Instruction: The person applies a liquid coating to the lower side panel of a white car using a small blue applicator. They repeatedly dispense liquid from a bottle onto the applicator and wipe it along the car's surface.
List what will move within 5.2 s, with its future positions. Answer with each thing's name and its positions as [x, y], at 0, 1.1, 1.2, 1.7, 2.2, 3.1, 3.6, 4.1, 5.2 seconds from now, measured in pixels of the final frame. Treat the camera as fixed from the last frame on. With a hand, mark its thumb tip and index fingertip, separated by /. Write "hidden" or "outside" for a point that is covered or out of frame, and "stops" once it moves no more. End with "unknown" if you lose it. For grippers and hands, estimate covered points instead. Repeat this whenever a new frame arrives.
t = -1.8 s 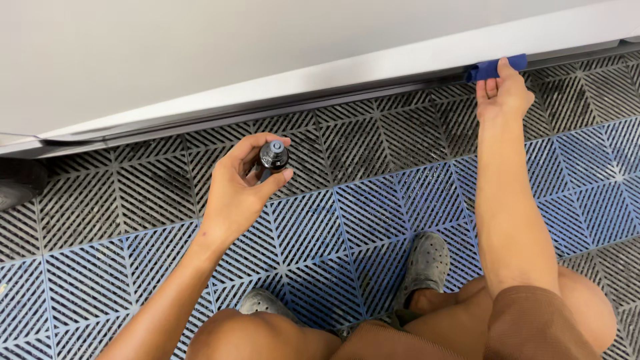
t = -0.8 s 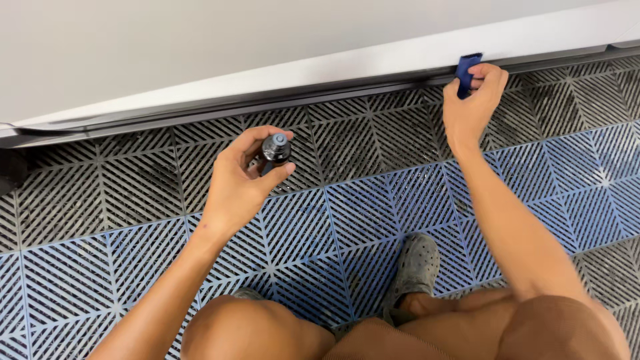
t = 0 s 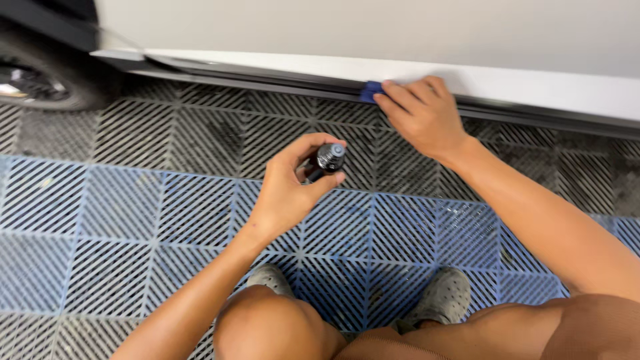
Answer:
small black bottle: [327, 160] [239, 182] [236, 185] [312, 167] [337, 153] [300, 164] [501, 153] [551, 161] [545, 157]
blue applicator pad: [381, 93] [255, 75] [211, 62] [383, 71] [424, 74] [294, 70] outside outside outside
left hand: [342, 179]/[339, 144] [258, 198]/[250, 163] [256, 199]/[247, 166] [326, 186]/[322, 152] [350, 175]/[348, 138] [316, 185]/[313, 149] [505, 179]/[517, 145] [551, 186]/[565, 155] [545, 180]/[562, 151]
right hand: [390, 109]/[380, 96] [279, 94]/[273, 84] [234, 84]/[224, 69] [391, 88]/[382, 75] [430, 89]/[420, 78] [302, 92]/[288, 73] [633, 113]/outside outside outside

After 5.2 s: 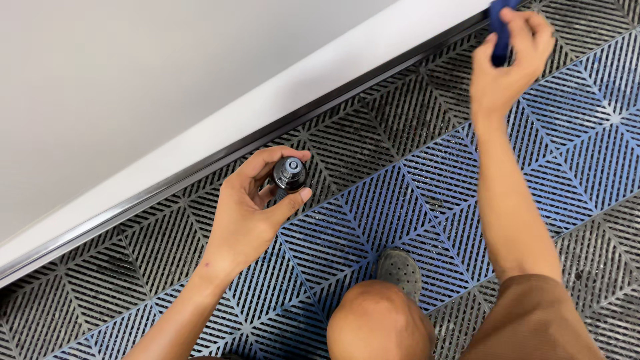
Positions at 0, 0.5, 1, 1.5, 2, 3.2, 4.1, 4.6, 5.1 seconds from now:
small black bottle: [289, 176] [307, 176] [284, 196] [284, 210] [301, 190] outside outside [137, 276] [84, 345]
blue applicator pad: [501, 30] [345, 64] [404, 31] [300, 79] outside outside outside outside outside
left hand: [307, 196]/[303, 158] [323, 198]/[319, 158] [302, 218]/[297, 178] [307, 232]/[302, 187] [321, 213]/[315, 171] outside/[39, 346] outside/[32, 354] [165, 291]/[143, 255] [119, 351]/[88, 316]
right hand: [490, 46]/[503, 16] [351, 81]/[348, 68] [395, 43]/[402, 30] [312, 93]/[296, 86] outside outside outside outside [27, 201]/outside

